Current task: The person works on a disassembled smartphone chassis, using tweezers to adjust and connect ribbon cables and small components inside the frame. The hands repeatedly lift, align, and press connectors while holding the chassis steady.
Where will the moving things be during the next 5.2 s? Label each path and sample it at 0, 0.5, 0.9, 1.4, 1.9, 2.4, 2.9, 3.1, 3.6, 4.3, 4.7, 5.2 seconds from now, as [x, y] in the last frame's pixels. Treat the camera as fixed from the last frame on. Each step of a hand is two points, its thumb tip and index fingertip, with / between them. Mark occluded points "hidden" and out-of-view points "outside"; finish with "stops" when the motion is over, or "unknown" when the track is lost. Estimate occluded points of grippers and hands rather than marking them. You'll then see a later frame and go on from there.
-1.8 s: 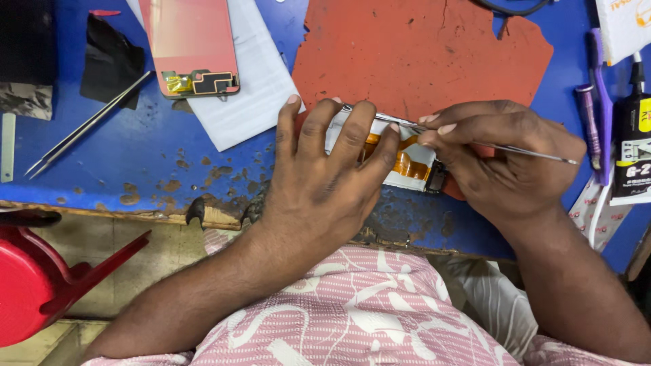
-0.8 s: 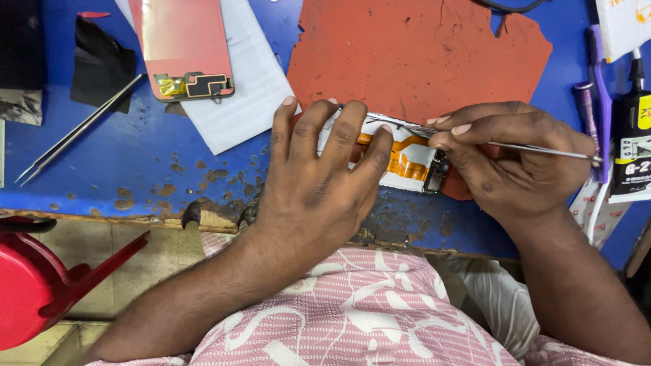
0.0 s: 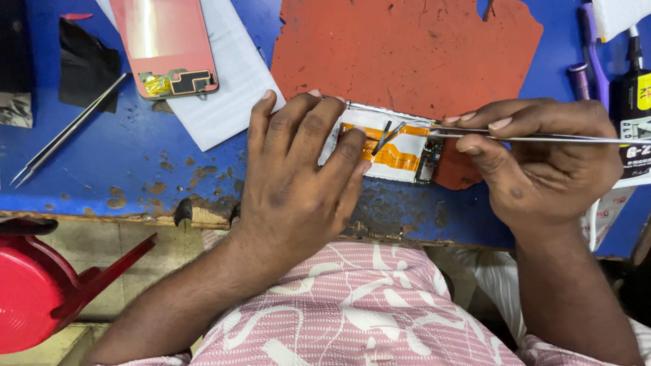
flat-handled metal tweezers: [539, 138] [480, 140] [472, 141] [463, 148] [454, 150] [489, 164] [503, 140] [510, 131] [538, 126] [451, 176] [464, 190] [436, 212]
thin black adhesive strip: [384, 139] [384, 139] hidden hidden hidden hidden [417, 161] [408, 152] [427, 158] hidden hidden hidden
left hand: [361, 166]/[352, 135] [357, 152]/[373, 124] [373, 143]/[391, 121] [381, 151]/[393, 136] [370, 137]/[381, 121] [381, 156]/[395, 157] [370, 154]/[391, 157] [350, 145]/[361, 141] [362, 158]/[371, 143] [406, 172]/[392, 145] [385, 167]/[400, 140] [378, 166]/[393, 137]
right hand: [466, 134]/[509, 120] [460, 131]/[449, 121] [452, 133]/[448, 128] [449, 141]/[444, 135] [443, 143]/[438, 135] [412, 176]/[431, 125] [438, 165]/[444, 149] [460, 157]/[462, 154] [477, 151]/[488, 142] [425, 171]/[431, 166] [461, 187]/[453, 176] [427, 207]/[425, 194]

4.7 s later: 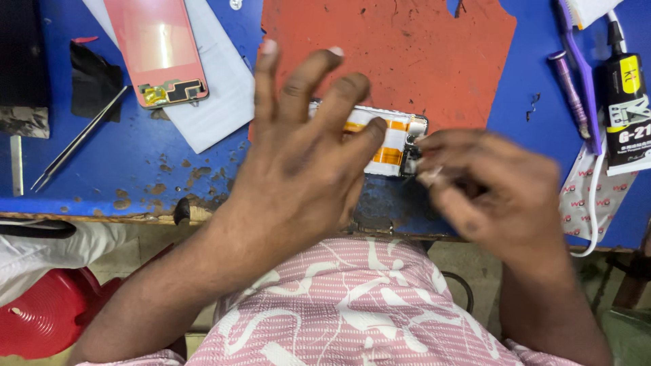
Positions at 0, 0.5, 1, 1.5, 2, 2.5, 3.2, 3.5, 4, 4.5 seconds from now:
flat-handled metal tweezers: [439, 177] [417, 202] [426, 193] [374, 120] [366, 120] [369, 119] [370, 122] [369, 123] [363, 126] [360, 127]
smartphone chassis with orange ribbon cables: [363, 138] [362, 144] [358, 145] [340, 141] [334, 138] [334, 134] [338, 136] stops
left hand: [359, 157]/[370, 131] [357, 158]/[370, 130] [329, 164]/[333, 129] [324, 165]/[320, 124] [321, 162]/[316, 119] [315, 164]/[311, 124] [317, 166]/[322, 126] [316, 165]/[321, 123] [313, 165]/[321, 126] [319, 159]/[321, 124]
right hand: [437, 174]/[428, 164] [408, 197]/[404, 184] [409, 190]/[403, 178] [361, 121]/[367, 116] [350, 114]/[364, 118] [352, 113]/[366, 119] [353, 114]/[361, 116] [361, 119]/[359, 117] [362, 127]/[360, 119] [358, 125]/[360, 118]

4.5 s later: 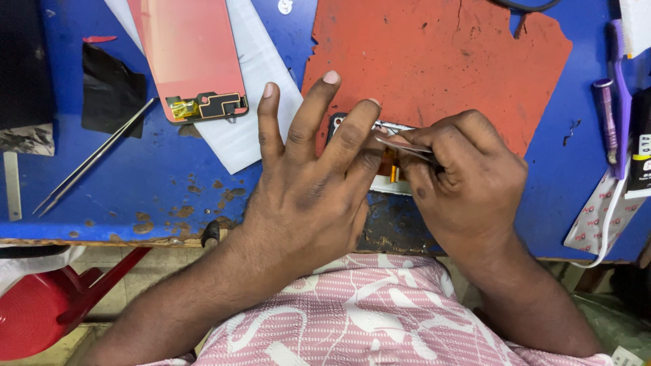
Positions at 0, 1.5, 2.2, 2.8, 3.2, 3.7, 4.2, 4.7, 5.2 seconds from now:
flat-handled metal tweezers: [412, 148] [449, 123] [471, 129] [553, 126] [472, 145] [425, 150] [420, 132] [415, 136] [413, 146]
right hand: [408, 145]/[415, 140] [424, 132]/[441, 125] [442, 138]/[458, 126] [517, 127]/[522, 126] [444, 140]/[460, 126] [410, 143]/[421, 136] [412, 133]/[416, 123] [411, 135]/[411, 118] [415, 136]/[413, 123]

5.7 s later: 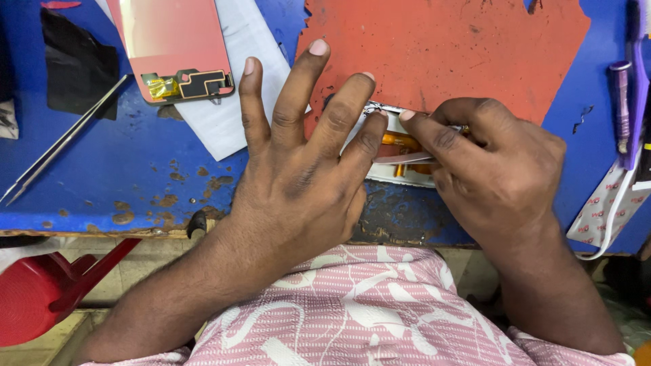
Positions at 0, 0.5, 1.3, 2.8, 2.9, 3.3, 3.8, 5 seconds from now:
flat-handled metal tweezers: [409, 160] [410, 171] [451, 128] [455, 141] [458, 141] [478, 144] [554, 102] [463, 145]
smartphone chassis with orange ribbon cables: [393, 144] [390, 147] [391, 148] [393, 155] [395, 154] [406, 158] [408, 156] [403, 165]
left hand: [361, 166]/[371, 122] [354, 166]/[371, 124] [347, 166]/[368, 129] [403, 112]/[407, 107] [403, 111]/[405, 108] [405, 125]/[416, 110] [403, 113]/[407, 105] [404, 133]/[409, 126]
right hand: [425, 127]/[413, 115] [422, 128]/[413, 120] [442, 123]/[442, 109] [446, 136]/[453, 129] [450, 136]/[457, 128] [479, 144]/[480, 134] [512, 141]/[515, 132] [447, 144]/[471, 140]

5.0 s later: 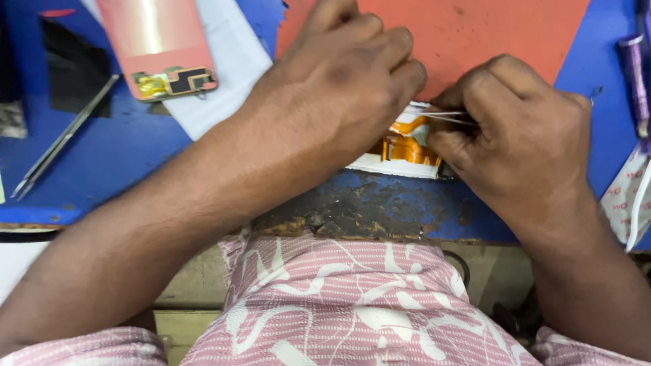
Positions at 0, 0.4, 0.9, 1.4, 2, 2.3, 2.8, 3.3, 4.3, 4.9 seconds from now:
flat-handled metal tweezers: [450, 117] [426, 103] [463, 89] [456, 72] [447, 120] [437, 113] [442, 108] [441, 112] [478, 112] [564, 188]
smartphone chassis with orange ribbon cables: [384, 135] [351, 188] [379, 194] [363, 195] [384, 165] [393, 155] [409, 143] [407, 144] [416, 146] [424, 140]
left hand: [384, 103]/[388, 95] [374, 111]/[383, 89] [405, 112]/[409, 98] [400, 101]/[394, 94] [378, 113]/[389, 97] [401, 94]/[398, 82] [397, 105]/[407, 84] [417, 111]/[451, 44] [409, 103]/[426, 77] [396, 113]/[410, 96]
right hand: [434, 119]/[456, 110] [407, 113]/[426, 110] [420, 95]/[435, 86] [426, 84]/[446, 75] [451, 134]/[458, 110] [418, 114]/[455, 101] [415, 109]/[459, 99] [404, 111]/[445, 76] [492, 125]/[506, 111] [537, 152]/[538, 143]

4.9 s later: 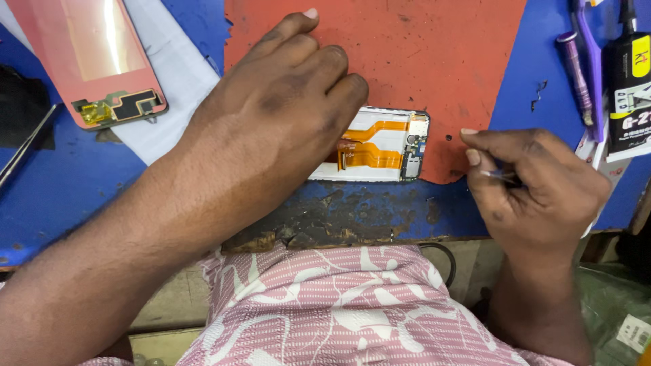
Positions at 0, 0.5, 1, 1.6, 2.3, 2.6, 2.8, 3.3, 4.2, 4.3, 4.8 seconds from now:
flat-handled metal tweezers: [503, 176] [422, 212] [426, 210] [458, 126] [480, 130] [492, 132] [481, 125] [502, 135] [390, 193] [387, 194] [385, 204]
smartphone chassis with orange ribbon cables: [348, 143] [358, 140] [333, 157] [290, 162] [311, 145] [323, 147] [326, 146] [324, 146] stops
left hand: [333, 116]/[343, 99] [330, 125]/[344, 109] [315, 108]/[341, 78] [171, 164]/[174, 159] [275, 140]/[276, 110] [281, 135]/[285, 106] [277, 129]/[289, 104] [287, 123]/[291, 105] [289, 127]/[293, 111] stops
right hand: [476, 143]/[475, 134] [413, 174]/[414, 154] [414, 181]/[415, 161] [467, 142]/[470, 122] [396, 115]/[390, 109] [450, 98]/[452, 96] [508, 131]/[514, 114] [513, 153]/[524, 148] [338, 160]/[356, 157] [338, 165]/[352, 159] [336, 178]/[346, 172]

